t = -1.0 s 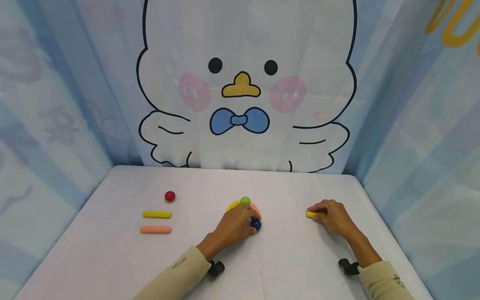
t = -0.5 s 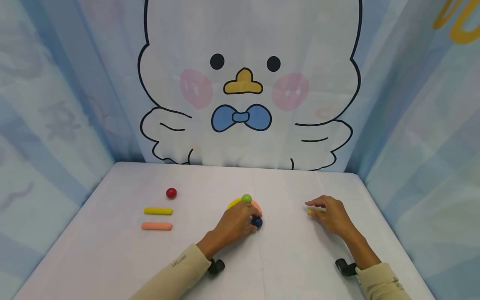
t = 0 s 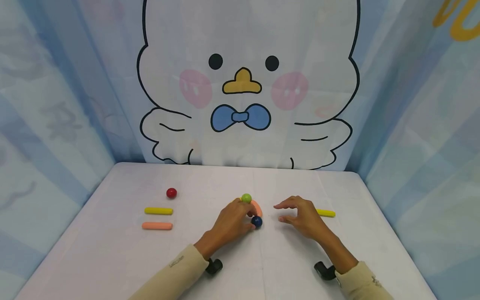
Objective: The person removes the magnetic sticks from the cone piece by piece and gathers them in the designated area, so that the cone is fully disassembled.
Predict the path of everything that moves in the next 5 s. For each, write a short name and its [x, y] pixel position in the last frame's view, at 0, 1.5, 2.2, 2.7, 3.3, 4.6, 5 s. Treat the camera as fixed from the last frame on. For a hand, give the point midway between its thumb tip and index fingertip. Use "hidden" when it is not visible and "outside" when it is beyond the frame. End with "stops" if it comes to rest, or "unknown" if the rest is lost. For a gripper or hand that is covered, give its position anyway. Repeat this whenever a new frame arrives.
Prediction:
curved yellow stick: hidden [244, 227] [235, 228] [226, 226] [219, 223] [210, 215] [210, 215]
left hand: [256, 221] [251, 227] [243, 231] [235, 232] [228, 231] [214, 226] [217, 221]
right hand: [277, 213] [256, 221] [259, 220] stops

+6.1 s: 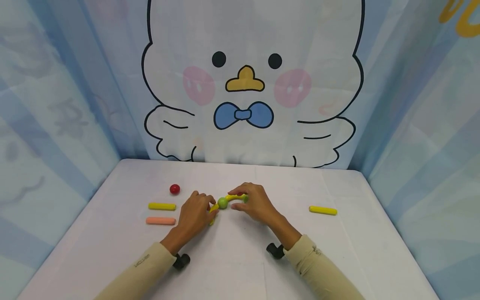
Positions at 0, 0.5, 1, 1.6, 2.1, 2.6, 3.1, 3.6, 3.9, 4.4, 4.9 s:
left hand: [219, 208] [218, 208] [218, 208] [219, 208] [218, 208] [218, 208] [219, 208] [230, 200] [247, 202] [261, 208] [263, 218]
right hand: [232, 199] [223, 200] [222, 200] [222, 200] [222, 200] [222, 200] [223, 199] [245, 196] [259, 201] [265, 211] [265, 207]

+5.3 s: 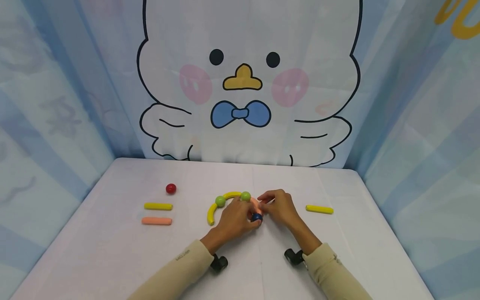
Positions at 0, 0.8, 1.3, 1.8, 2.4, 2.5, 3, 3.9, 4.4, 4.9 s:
dark blue ball: [257, 218] [250, 218] [232, 206] [213, 193] [187, 184] [183, 183] [165, 183] [156, 189] stops
left hand: [260, 218] [253, 217] [233, 206] [216, 192] [191, 184] [186, 183] [167, 183] [159, 188] [159, 188] [167, 179]

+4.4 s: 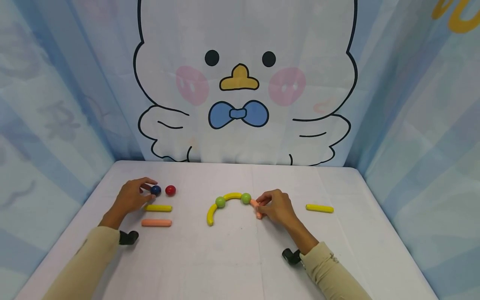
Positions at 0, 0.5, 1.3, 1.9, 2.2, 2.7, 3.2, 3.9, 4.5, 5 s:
curved pink stick: [257, 208] [257, 207] [256, 207] [256, 209] [256, 210] [270, 210] [298, 210] [331, 221] [335, 226] [335, 226]
curved yellow stick: [233, 196] [233, 196] [233, 196] [237, 196] [238, 197] [238, 197] [238, 197] hidden hidden [249, 192]
green ball: [221, 202] [221, 202] hidden hidden hidden hidden hidden hidden hidden [241, 186]
curved yellow stick: [211, 213] [211, 213] [211, 213] hidden hidden hidden hidden [207, 201] [212, 194] [229, 180]
left hand: [159, 190] [166, 180] [239, 193] [247, 198] [247, 199] [247, 199] [247, 199] [249, 200] [253, 206] [254, 208]
right hand: [257, 204] [257, 204] [255, 203] [254, 205] [254, 206] [266, 205] [296, 204] [329, 213] [333, 219] [333, 217]

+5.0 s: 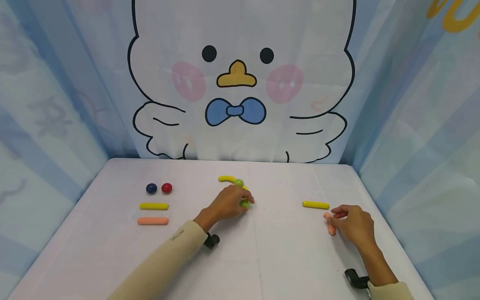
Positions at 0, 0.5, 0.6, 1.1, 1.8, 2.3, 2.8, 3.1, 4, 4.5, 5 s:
green ball: [245, 204] [243, 203] [243, 203] [242, 204] [241, 206] [241, 207] [240, 208] [236, 208] [204, 194] [189, 188] [184, 187]
curved yellow stick: [246, 190] [249, 193] [249, 193] [250, 195] [249, 199] stops
curved yellow stick: [227, 178] [232, 177] [232, 176] [235, 177] stops
left hand: [251, 206] [250, 204] [250, 204] [248, 205] [248, 206] [247, 207] [246, 208] [241, 208] [209, 193] [193, 188] [189, 186]
right hand: [330, 214] [314, 201] [306, 199] [272, 192] [250, 194] stops

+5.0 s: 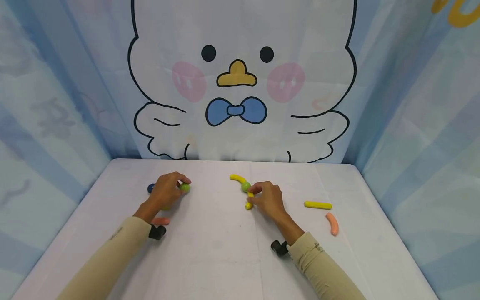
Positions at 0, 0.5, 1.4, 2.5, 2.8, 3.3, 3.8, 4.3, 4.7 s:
curved yellow stick: [251, 199] [251, 200] [250, 199] [251, 205] [252, 207] [264, 207] [288, 209] [313, 218] [316, 222]
curved yellow stick: [238, 178] [237, 178] [236, 178] [237, 186] stops
left hand: [190, 187] [189, 186] [221, 184] [245, 192] stops
right hand: [250, 194] [249, 194] [250, 195] [249, 199] [250, 201] [261, 201] [286, 203] [310, 211] [314, 216]

